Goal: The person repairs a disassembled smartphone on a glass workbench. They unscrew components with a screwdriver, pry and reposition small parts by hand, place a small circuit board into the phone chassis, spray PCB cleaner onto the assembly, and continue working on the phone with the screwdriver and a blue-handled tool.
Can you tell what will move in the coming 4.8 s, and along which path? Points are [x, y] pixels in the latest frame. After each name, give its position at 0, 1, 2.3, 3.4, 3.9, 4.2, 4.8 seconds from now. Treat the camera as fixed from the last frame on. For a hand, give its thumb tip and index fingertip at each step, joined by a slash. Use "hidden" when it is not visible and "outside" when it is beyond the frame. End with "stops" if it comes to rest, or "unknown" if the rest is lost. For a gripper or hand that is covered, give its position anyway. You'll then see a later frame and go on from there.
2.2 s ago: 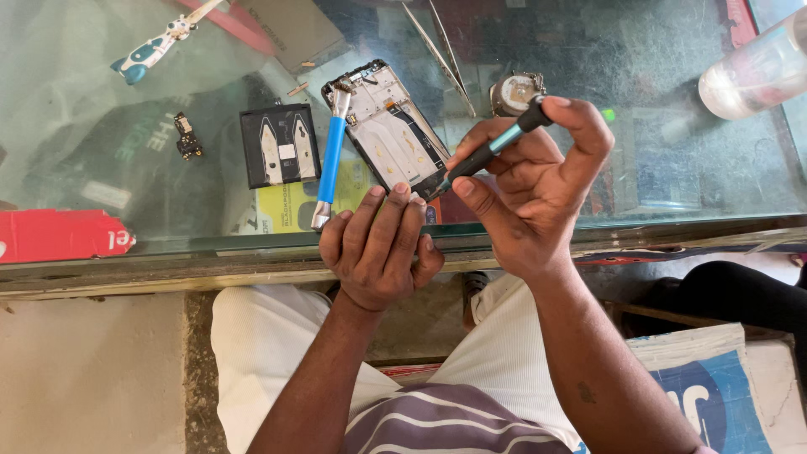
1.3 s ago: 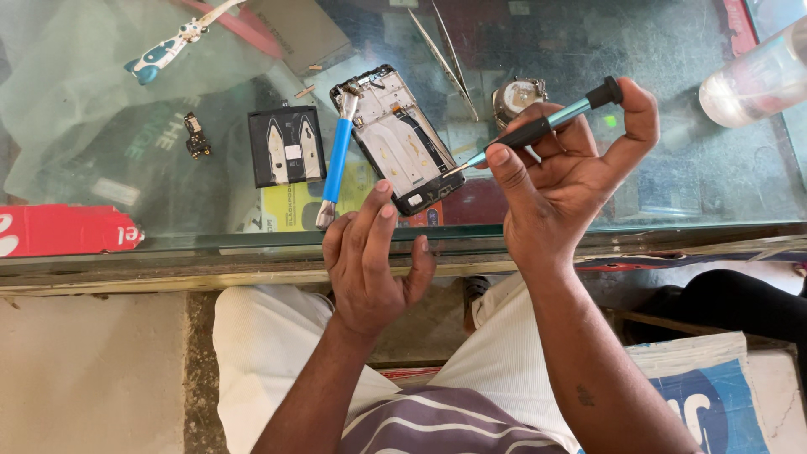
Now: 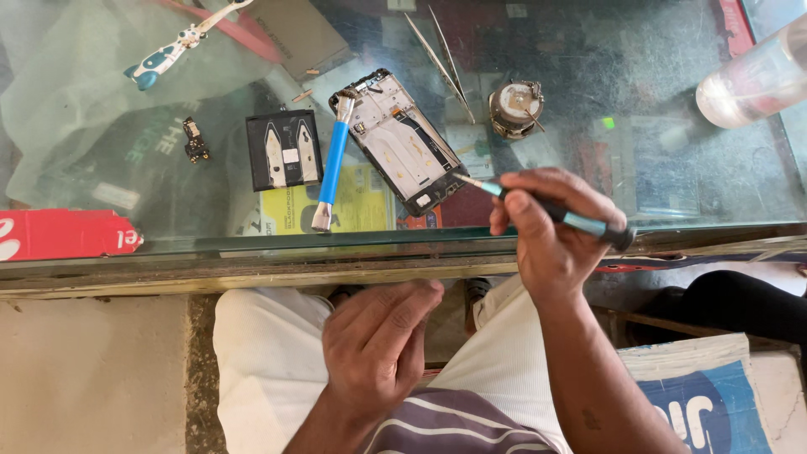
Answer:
black and teal precision screwdriver: [542, 207] [545, 205] [510, 204] [498, 179] [502, 183] [483, 177] [531, 161]
open smartphone chassis: [400, 141] [393, 139] [403, 101] [382, 112] [389, 80] [372, 101] [411, 51]
blue-handled metal tool: [334, 161] [334, 161] [230, 184] [220, 165] [221, 162] stops
black phone battery: [284, 149] [284, 149] [242, 130] [251, 118] stops
left hand: [427, 300]/[437, 282] [425, 216]/[417, 184] [297, 167]/[311, 118] [294, 168]/[298, 112] [293, 168]/[306, 115] stops
right hand: [517, 195]/[516, 183] [536, 209]/[518, 179] [471, 159]/[494, 173] [459, 149]/[474, 159] [462, 127]/[475, 145] [444, 135]/[459, 149] [468, 125]/[500, 134]

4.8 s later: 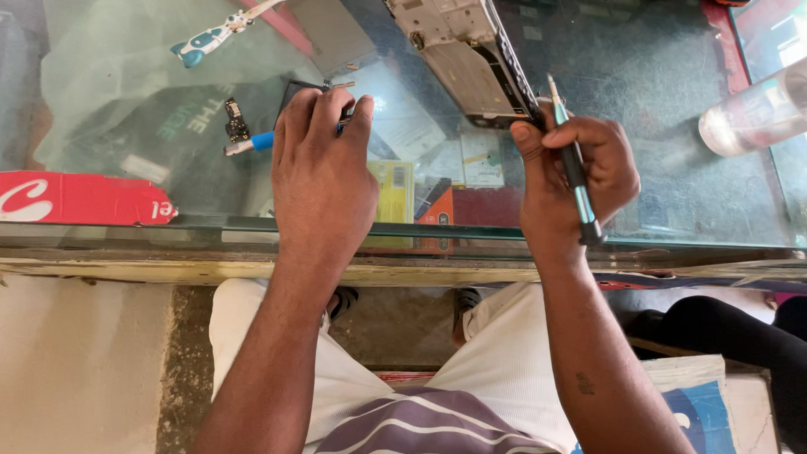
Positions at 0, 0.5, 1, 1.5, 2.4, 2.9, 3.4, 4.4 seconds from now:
black and teal precision screwdriver: [572, 161] [541, 171] [589, 151] [589, 149] [596, 166] [562, 175] [518, 168] [598, 141]
open smartphone chassis: [464, 53] [432, 77] [474, 66] [465, 69] [444, 119] stops
blue-handled metal tool: [269, 140] [268, 139] [268, 136] [297, 127] stops
left hand: [344, 150]/[363, 102] [347, 149]/[366, 105] [346, 147]/[364, 97] [478, 171]/[488, 132] [441, 190]/[440, 173] [438, 180]/[445, 172] [427, 177]/[427, 167] [438, 163]/[435, 155]
right hand: [515, 125]/[545, 135] [504, 127]/[517, 143] [539, 121]/[563, 125] [533, 124]/[562, 126] [550, 131]/[570, 146] [530, 158]/[537, 151] [496, 150]/[504, 146] [573, 118]/[587, 120]

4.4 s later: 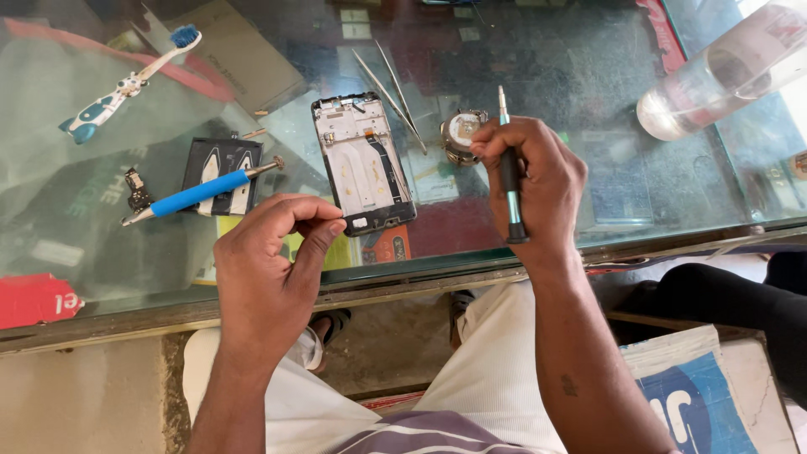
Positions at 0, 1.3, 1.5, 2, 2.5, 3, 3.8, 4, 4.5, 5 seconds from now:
black and teal precision screwdriver: [509, 166] [420, 269] [423, 268] [486, 223] [509, 173] [575, 170] [523, 191] [514, 183] [356, 182] [351, 197]
left hand: [337, 220]/[332, 212] [371, 233]/[371, 226] [367, 241]/[372, 224] [367, 252]/[354, 187] [357, 249]/[357, 189] [334, 241]/[340, 186] [307, 253]/[344, 221] [305, 251]/[336, 216] [317, 256]/[327, 228] [317, 261]/[329, 233]
right hand: [482, 144]/[493, 147] [382, 252]/[405, 260] [387, 227]/[410, 252] [448, 189]/[475, 194] [481, 146]/[494, 153] [535, 141]/[567, 143] [471, 203]/[554, 150] [467, 206]/[599, 154] [341, 213]/[385, 127] [334, 225]/[374, 146]

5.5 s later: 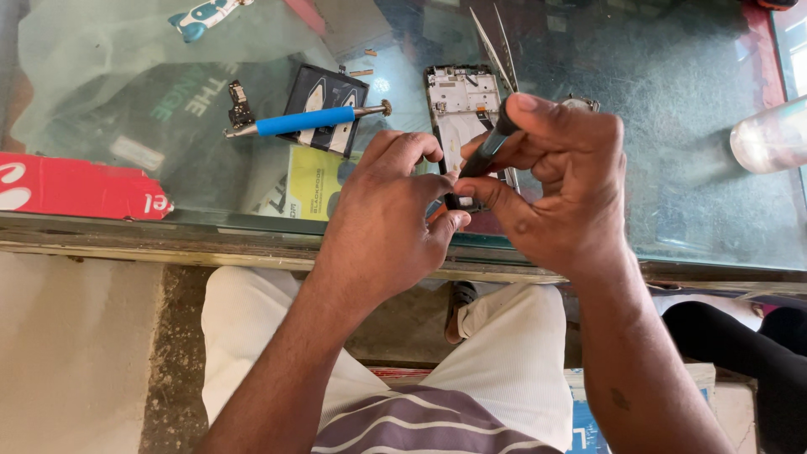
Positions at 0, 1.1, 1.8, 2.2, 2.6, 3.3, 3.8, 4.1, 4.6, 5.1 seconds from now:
open smartphone chassis: [467, 132] [457, 138] [459, 138] [448, 108] [453, 137] [462, 140] [457, 132] [461, 142] stops
left hand: [462, 220]/[448, 199] [457, 216]/[449, 190] [452, 216]/[447, 189] [432, 206]/[425, 203] [450, 217]/[443, 195] [445, 219]/[439, 198] [438, 211]/[437, 193] [448, 228]/[443, 203] [442, 217]/[438, 194] [448, 227]/[443, 195]
right hand: [467, 178]/[531, 106] [501, 172]/[572, 162] [496, 178]/[561, 162] [508, 187]/[518, 177] [537, 176]/[558, 173] [476, 183]/[560, 184] [498, 190]/[496, 174] [524, 196]/[543, 185] [496, 193]/[506, 173] [494, 191]/[557, 184]

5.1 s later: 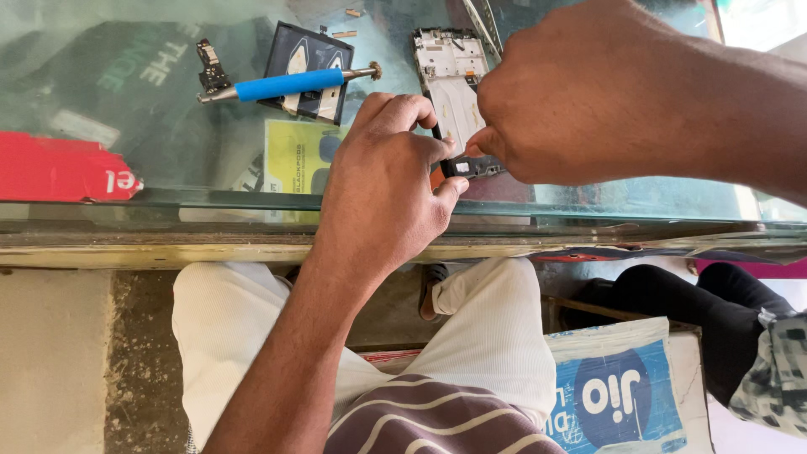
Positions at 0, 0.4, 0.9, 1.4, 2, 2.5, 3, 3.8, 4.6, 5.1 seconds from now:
black and teal precision screwdriver: hidden hidden hidden hidden hidden hidden hidden [538, 200] [560, 211] [549, 185]
open smartphone chassis: [458, 102] [455, 98] [449, 98] [449, 91] [445, 83] [452, 89] [460, 107] [487, 103] stops
left hand: [460, 188]/[454, 154] [437, 180]/[449, 162] [454, 187]/[447, 161] [463, 190]/[462, 159] [460, 182]/[445, 170] [436, 201]/[437, 175] [464, 192]/[455, 157] [468, 186]/[466, 151] [471, 184]/[474, 143] [468, 182]/[468, 143]
right hand: [504, 147]/[570, 134] [506, 155]/[523, 145] [531, 133]/[550, 118] [481, 165]/[475, 119] [492, 141]/[480, 108] [519, 173]/[536, 167] [525, 152]/[535, 150] [520, 206]/[533, 194] [543, 210]/[553, 194] [541, 189]/[546, 169]

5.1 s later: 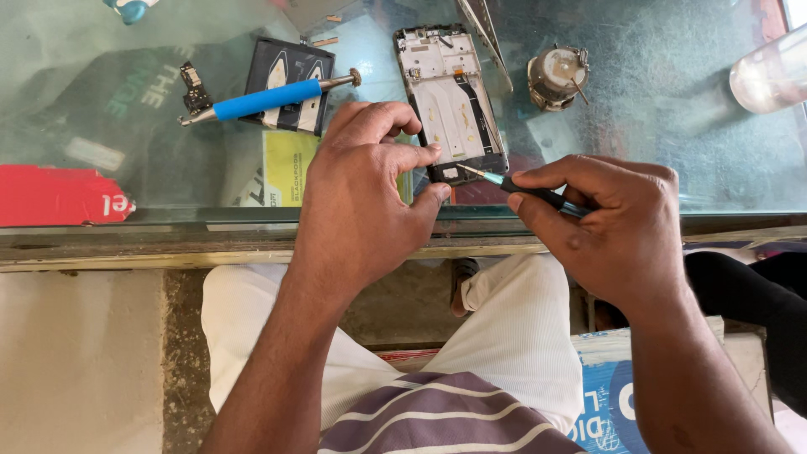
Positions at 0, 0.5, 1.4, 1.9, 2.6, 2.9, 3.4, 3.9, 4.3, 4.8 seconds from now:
black and teal precision screwdriver: [530, 192] [535, 165] [529, 157] [538, 178] [513, 210] [519, 203] [528, 164] [513, 160] stops
open smartphone chassis: [450, 103] [447, 102] [451, 104] [457, 105] [457, 104] [456, 105] [458, 106] [475, 104] [487, 98] [487, 98]
left hand: [440, 192]/[437, 152] [439, 189]/[435, 152] [440, 190]/[441, 152] [447, 194]/[448, 152] [445, 193]/[442, 150] [446, 194]/[440, 151] [445, 192]/[443, 152] [456, 164]/[461, 159] [441, 152]/[453, 145] [482, 186]/[454, 194]
right hand: [521, 197]/[525, 175] [530, 174]/[527, 154] [529, 170]/[524, 152] [519, 187]/[522, 170] [501, 206]/[509, 189] [501, 212]/[507, 197] [513, 166]/[524, 136] [499, 166]/[512, 147] stops

